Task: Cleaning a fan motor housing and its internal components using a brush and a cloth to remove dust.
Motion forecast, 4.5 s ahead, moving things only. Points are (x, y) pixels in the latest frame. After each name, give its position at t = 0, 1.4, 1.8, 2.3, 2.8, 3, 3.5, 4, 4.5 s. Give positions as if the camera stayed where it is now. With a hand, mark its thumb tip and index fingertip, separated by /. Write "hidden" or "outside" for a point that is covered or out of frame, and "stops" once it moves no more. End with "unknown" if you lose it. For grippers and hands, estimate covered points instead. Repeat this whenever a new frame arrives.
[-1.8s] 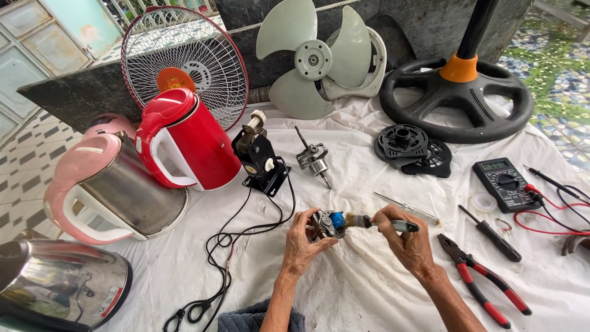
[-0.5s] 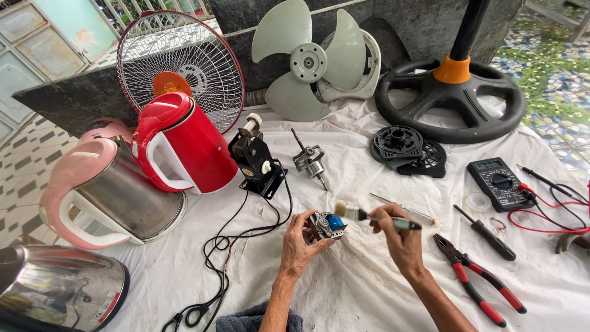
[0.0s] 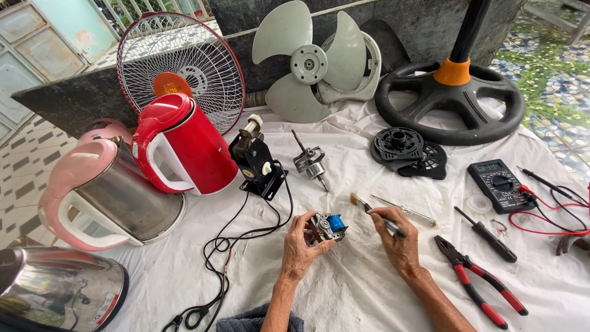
black-handled paintbrush: (377, 215) (368, 223) (370, 228) stops
left hand: (336, 242)/(316, 213) (316, 225)/(310, 210) (309, 220)/(310, 214) (302, 223)/(310, 217) (298, 226)/(301, 214) (294, 224)/(290, 209) (295, 224)/(295, 212) stops
right hand: (371, 220)/(369, 216) (362, 239)/(352, 225) (365, 239)/(352, 225) (368, 239)/(352, 226) (364, 239)/(352, 226) (364, 238)/(351, 227) (383, 234)/(361, 236) (334, 251)/(320, 213) (324, 246)/(317, 214)

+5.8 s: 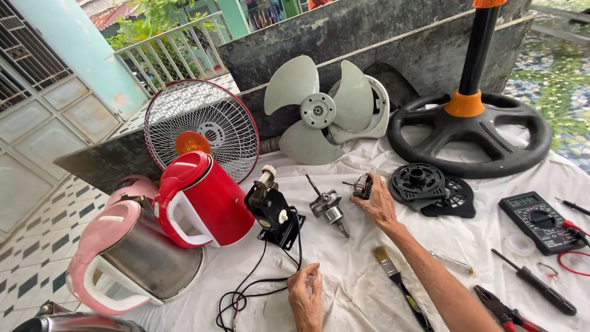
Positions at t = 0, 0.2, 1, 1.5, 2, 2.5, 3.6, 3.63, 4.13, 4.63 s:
small motor with blue coil: (362, 187) (362, 187) (372, 203) (369, 204) (363, 219) stops
left hand: (317, 276)/(318, 265) (318, 278)/(318, 265) (320, 275)/(321, 264) (321, 277)/(321, 265) (313, 272)/(313, 261) (294, 266)/(300, 260) outside outside outside outside
right hand: (347, 196)/(366, 172) (349, 200)/(367, 168) (364, 220)/(369, 189) (355, 219)/(372, 188) (356, 237)/(355, 210) outside outside outside outside outside

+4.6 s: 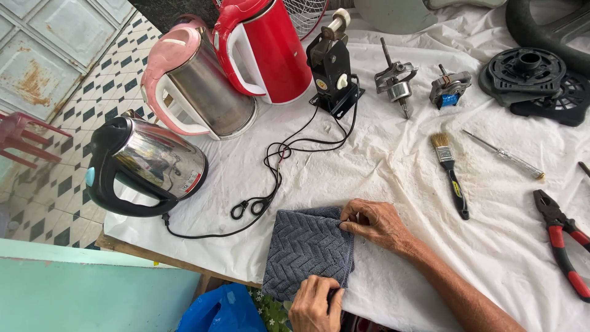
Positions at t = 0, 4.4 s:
left hand: (342, 287)/(338, 289) (321, 264)/(319, 255)
right hand: (340, 225)/(343, 223) (353, 214)/(349, 221)

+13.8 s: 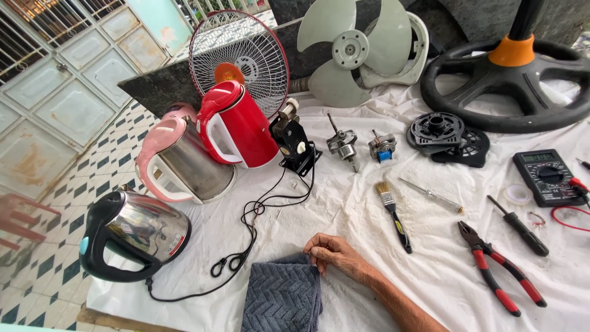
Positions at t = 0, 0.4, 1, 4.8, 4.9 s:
right hand: (310, 252)/(305, 256) (319, 241)/(317, 251) (343, 219)/(345, 240) (312, 245)/(327, 257) (313, 247)/(324, 260)

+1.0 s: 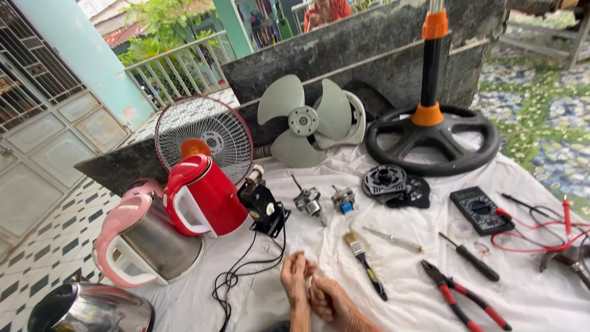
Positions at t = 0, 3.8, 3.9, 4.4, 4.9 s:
right hand: (318, 268)/(323, 290) (291, 301)/(307, 311) (292, 303)/(305, 315) (291, 305)/(302, 320) (288, 305)/(299, 322)

